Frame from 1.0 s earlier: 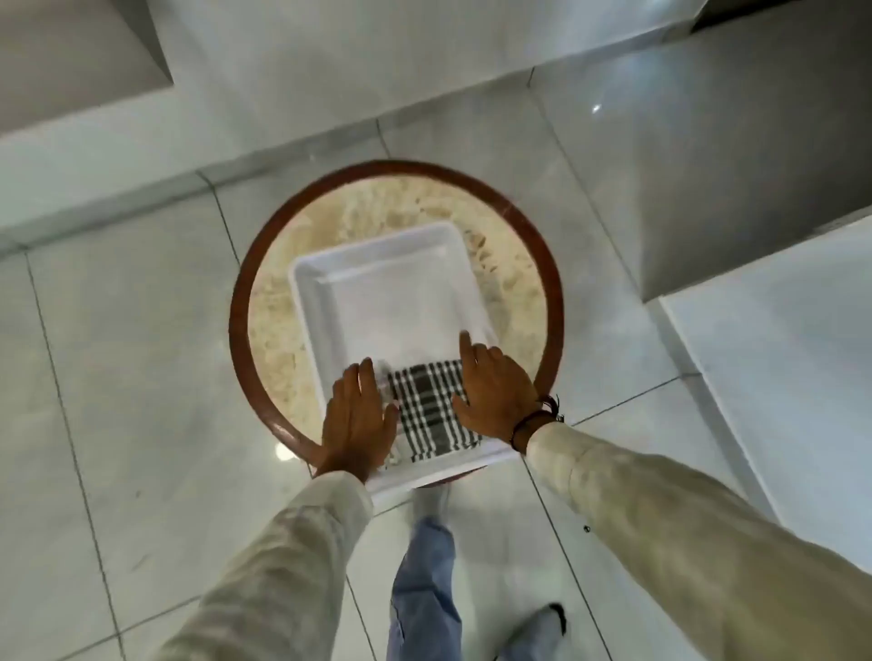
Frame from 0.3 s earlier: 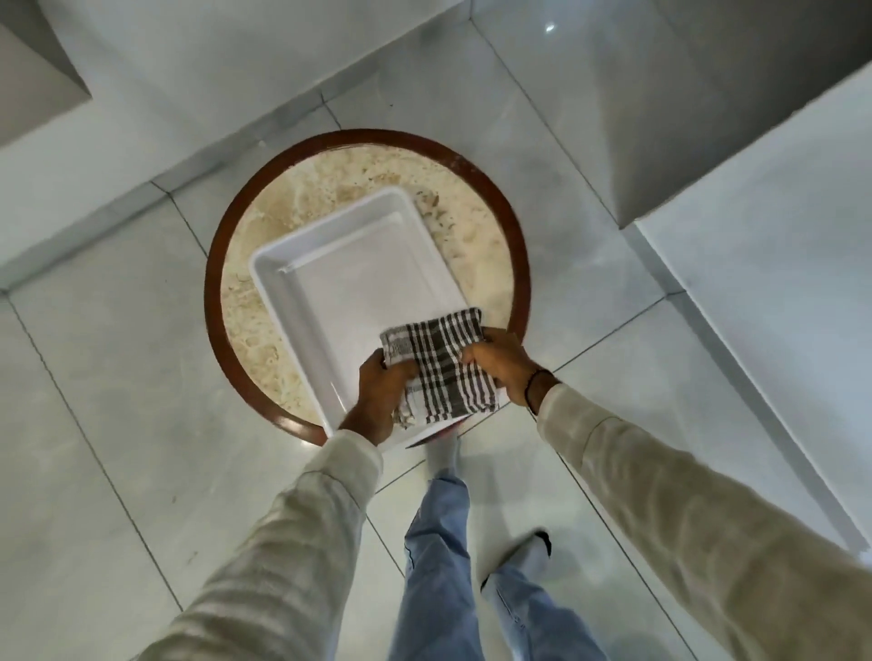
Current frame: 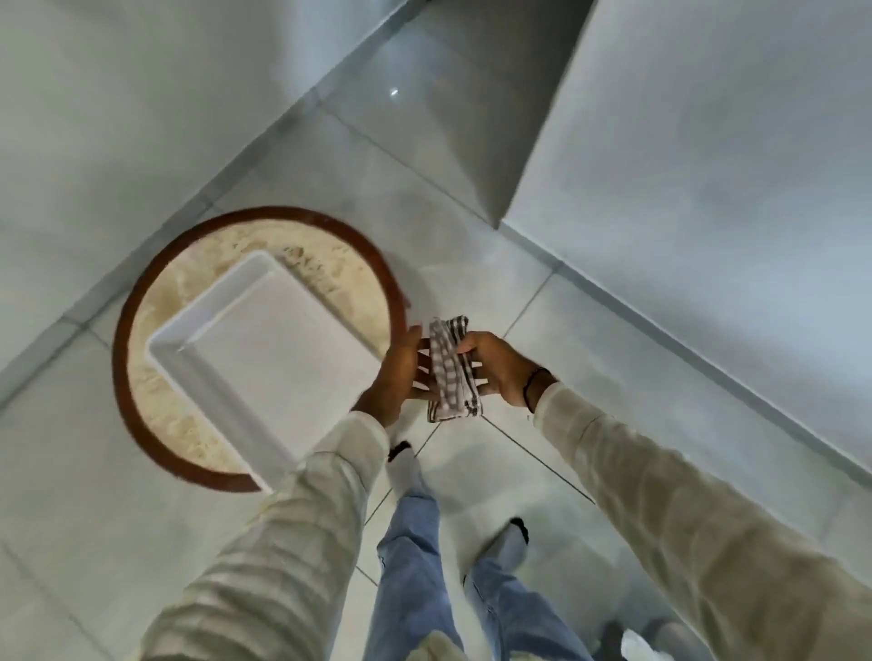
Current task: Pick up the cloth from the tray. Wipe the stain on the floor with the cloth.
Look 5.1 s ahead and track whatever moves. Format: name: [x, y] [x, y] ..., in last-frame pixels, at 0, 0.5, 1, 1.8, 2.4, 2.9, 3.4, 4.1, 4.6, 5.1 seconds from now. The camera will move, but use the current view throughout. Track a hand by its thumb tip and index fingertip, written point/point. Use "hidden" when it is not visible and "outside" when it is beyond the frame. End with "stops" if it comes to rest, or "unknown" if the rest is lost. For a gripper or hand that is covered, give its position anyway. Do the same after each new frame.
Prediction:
black and white checkered cloth: [451, 368] [625, 451] [571, 432] [559, 441] [567, 409] [555, 430] [536, 426] [523, 418] [524, 415] [542, 437]
left hand: [419, 322]/[446, 352] [570, 412]/[571, 410] [505, 404]/[507, 385] [499, 404]/[501, 384] [501, 403]/[502, 384] [489, 400]/[487, 380] stops
right hand: [461, 351]/[446, 358] [629, 453]/[631, 450] [566, 434]/[565, 433] [542, 440]/[559, 427] [549, 401]/[568, 393] [534, 427]/[553, 413] [516, 431]/[527, 411] [507, 426]/[512, 405] [509, 421]/[514, 402] [528, 431]/[541, 422]

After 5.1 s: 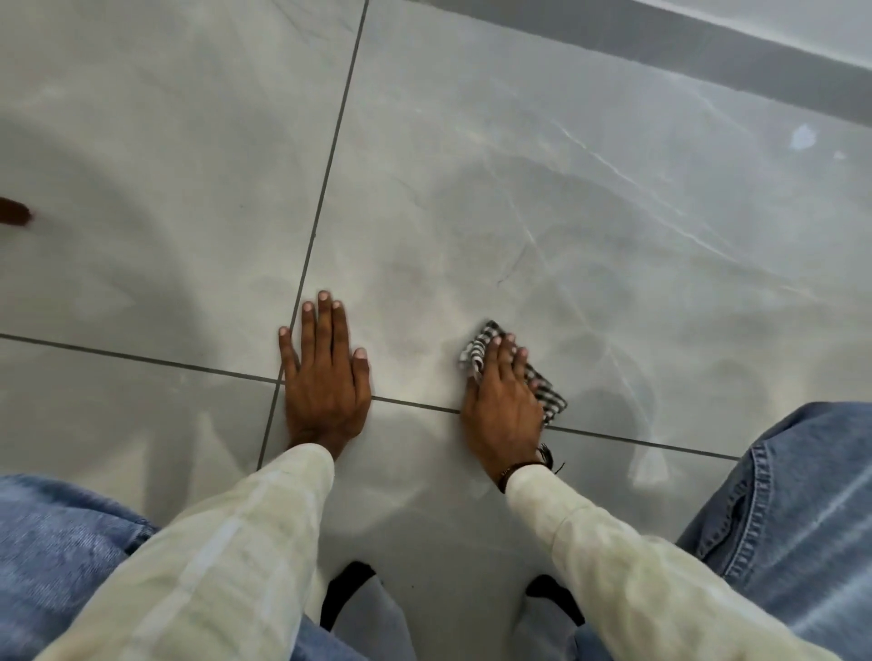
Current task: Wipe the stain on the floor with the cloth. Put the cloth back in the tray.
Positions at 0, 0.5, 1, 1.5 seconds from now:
black and white checkered cloth: [510, 372] [440, 318] hidden hidden
left hand: [352, 350]/[327, 302] [403, 252]/[435, 247] unknown
right hand: [474, 375]/[494, 339] [435, 228]/[393, 280] unknown

